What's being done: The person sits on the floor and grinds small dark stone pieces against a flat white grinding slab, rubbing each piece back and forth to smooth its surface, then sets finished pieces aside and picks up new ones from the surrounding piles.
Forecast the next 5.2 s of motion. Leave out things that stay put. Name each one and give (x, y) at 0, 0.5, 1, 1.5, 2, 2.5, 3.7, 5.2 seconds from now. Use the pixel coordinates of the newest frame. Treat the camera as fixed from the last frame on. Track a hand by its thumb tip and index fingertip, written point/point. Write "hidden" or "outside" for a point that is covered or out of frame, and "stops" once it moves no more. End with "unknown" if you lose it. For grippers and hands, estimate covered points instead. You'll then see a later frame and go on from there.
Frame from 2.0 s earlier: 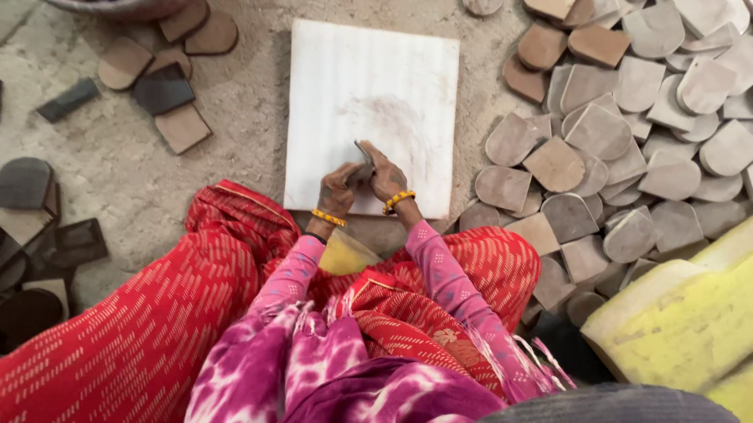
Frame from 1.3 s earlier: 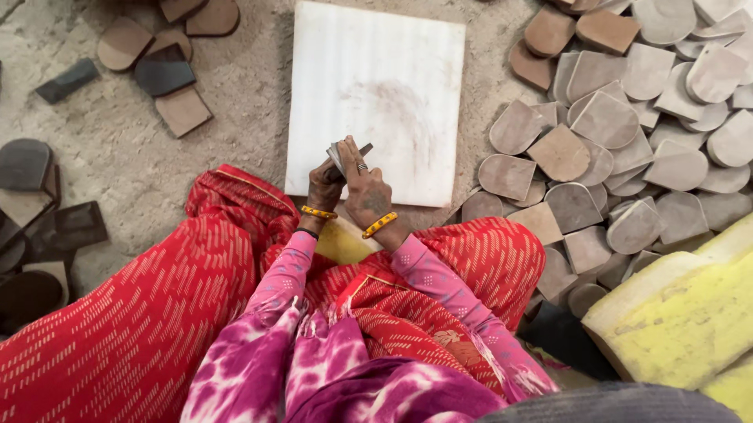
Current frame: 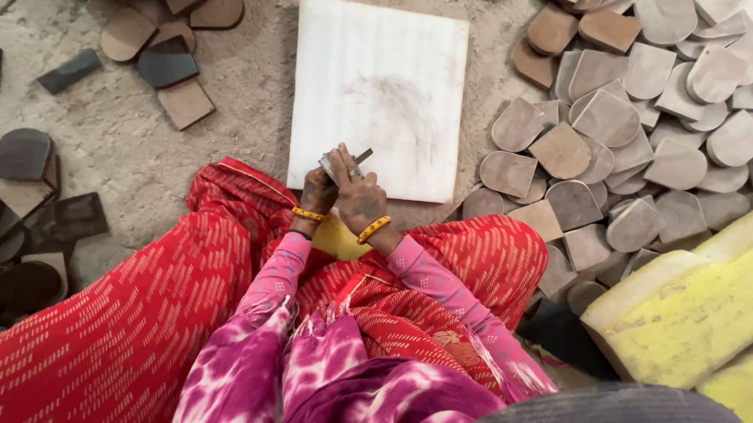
dark arch-shaped stone piece: (353, 162) (350, 157) (365, 146) (354, 156) (350, 153) (345, 153) (344, 151) hidden
dark rectangular sanding strip: (331, 166) (329, 164) (383, 125) (361, 135) (361, 136) (358, 140) (374, 141) (407, 128)
left hand: (345, 175)/(347, 164) (336, 173)/(341, 166) (362, 158)/(366, 136) (349, 165)/(353, 149) (350, 162)/(352, 146) (348, 162)/(350, 143) (348, 163)/(347, 147) (231, 106)/(172, 99)
right hand: (355, 184)/(344, 147) (347, 193)/(344, 145) (385, 156)/(377, 115) (370, 161)/(358, 121) (375, 163)/(357, 124) (371, 166)/(350, 130) (380, 163)/(365, 131) (401, 141)/(407, 124)

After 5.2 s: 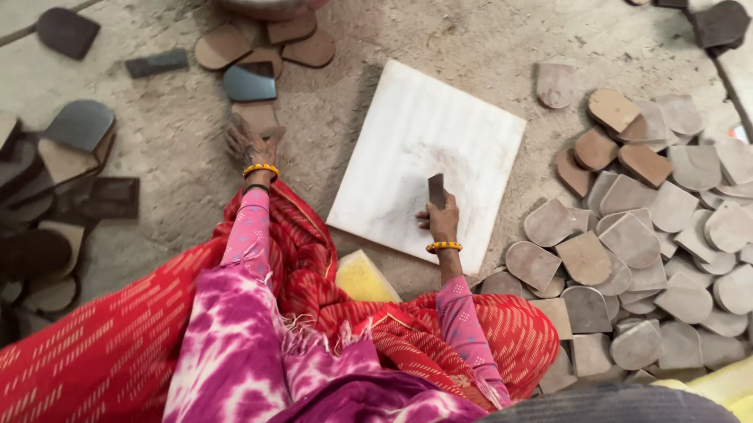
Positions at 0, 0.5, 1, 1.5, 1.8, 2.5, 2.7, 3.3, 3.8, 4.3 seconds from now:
arch-shaped stone piece with tan and dark faces: (255, 119) (274, 135) (410, 197) (404, 190) (398, 189) (417, 197) (411, 200) stops
dark rectangular sanding strip: (437, 192) (431, 184) (446, 193) (441, 194) (433, 194) (407, 205) (418, 178) (422, 173) (428, 175) (421, 180)
left hand: (282, 127)/(231, 107) (282, 126)/(247, 108) (392, 181)/(390, 173) (386, 199)/(394, 184) (384, 188)/(364, 174) (396, 193)/(400, 186) stops
right hand: (429, 202)/(437, 188) (423, 193)/(432, 177) (442, 188)/(441, 181) (438, 185)/(439, 178) (431, 186)/(439, 177) (416, 229)/(414, 200) (428, 200)/(422, 173) (425, 193)/(425, 168) (433, 196)/(430, 170) (424, 202)/(423, 178)

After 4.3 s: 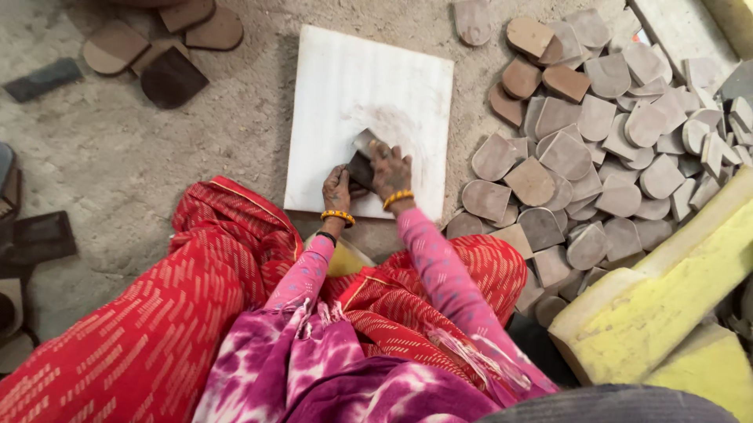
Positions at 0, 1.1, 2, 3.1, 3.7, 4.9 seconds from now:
arch-shaped stone piece with tan and dark faces: (362, 168) (373, 161) (369, 149) (356, 171) (364, 154) (367, 164)
dark rectangular sanding strip: (368, 145) (352, 169) (393, 135) (388, 151) (355, 160) (376, 165)
left hand: (346, 166)/(349, 161) (347, 165)/(351, 164) (349, 142)/(356, 136) (360, 157)/(355, 147) (355, 164)/(355, 160) (358, 182)/(360, 172)
right hand: (376, 166)/(369, 142) (368, 186)/(358, 160) (392, 138)/(394, 125) (388, 149)/(391, 148) (360, 177)/(361, 153) (378, 181)/(375, 155)

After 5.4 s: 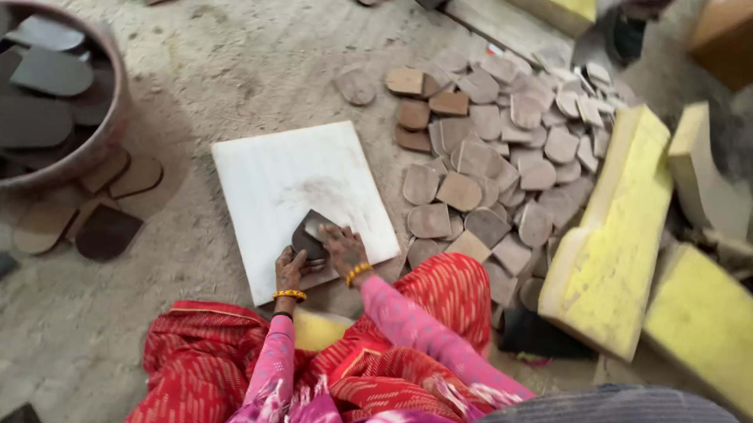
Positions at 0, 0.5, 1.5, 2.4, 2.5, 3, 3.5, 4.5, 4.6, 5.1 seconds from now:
dark rectangular sanding strip: (318, 230) (321, 224) (319, 230) (317, 239) (329, 220) (346, 213) (311, 209) (309, 218) (298, 210) (297, 211)
left hand: (304, 247)/(304, 246) (300, 247)/(299, 245) (316, 256)/(306, 251) (316, 248)/(311, 240) (312, 244)/(308, 234) (304, 235)/(303, 233) (312, 248)/(309, 257) stops
right hand: (321, 245)/(316, 223) (324, 241)/(318, 220) (329, 245)/(321, 224) (326, 250)/(314, 232) (336, 233)/(328, 218) (348, 214)/(345, 201) (324, 229)/(309, 210) (322, 232)/(301, 221) (310, 226)/(292, 212) (309, 227)/(291, 216)

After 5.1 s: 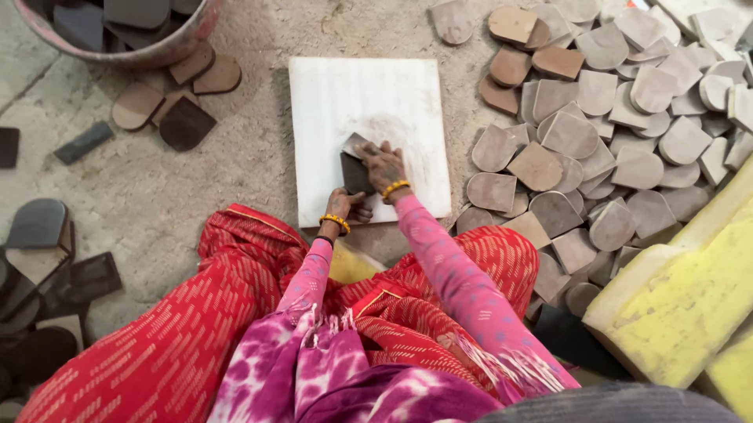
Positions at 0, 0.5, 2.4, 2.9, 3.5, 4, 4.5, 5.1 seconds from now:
dark rectangular sanding strip: (358, 147) (398, 174) (413, 195) stops
left hand: (365, 189)/(361, 196) (350, 181)/(358, 193) (33, 105)/outside unknown
right hand: (366, 167)/(351, 152) (393, 164)/(398, 154) (686, 163)/outside unknown

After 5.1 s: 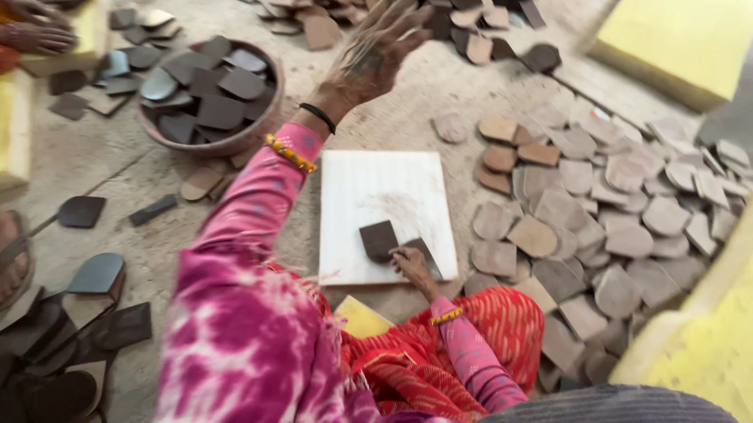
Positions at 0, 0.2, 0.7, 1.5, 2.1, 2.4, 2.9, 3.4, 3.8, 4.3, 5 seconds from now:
arch-shaped stone piece with tan and dark faces: (379, 241) (379, 241) (379, 241) (379, 241) (379, 241) (379, 241) (379, 241) (379, 241) (382, 252) (374, 263) (390, 248)
dark rectangular sanding strip: (422, 257) (422, 257) (422, 257) (422, 257) (422, 257) (422, 257) (422, 257) (414, 259) (414, 259) (401, 262) (384, 255)
left hand: (394, 55)/(419, 39) (412, 145)/(431, 142) (315, 242)/(334, 227) (296, 225)/(318, 215) (307, 213)/(320, 203) (301, 247)/(317, 230) (262, 299)/(279, 284) (373, 253)/(369, 219) (380, 262)/(365, 240) (362, 260)/(352, 254) (382, 276)/(379, 266)
right hand: (391, 251)/(385, 249) (389, 248)/(384, 245) (386, 252)/(385, 250) (334, 344)/(328, 331) (355, 352)/(353, 331) (344, 368)/(347, 346) (395, 296)/(404, 278) (404, 284)/(427, 263) (406, 280)/(428, 264) (391, 266)/(409, 250) (394, 286)/(390, 259)

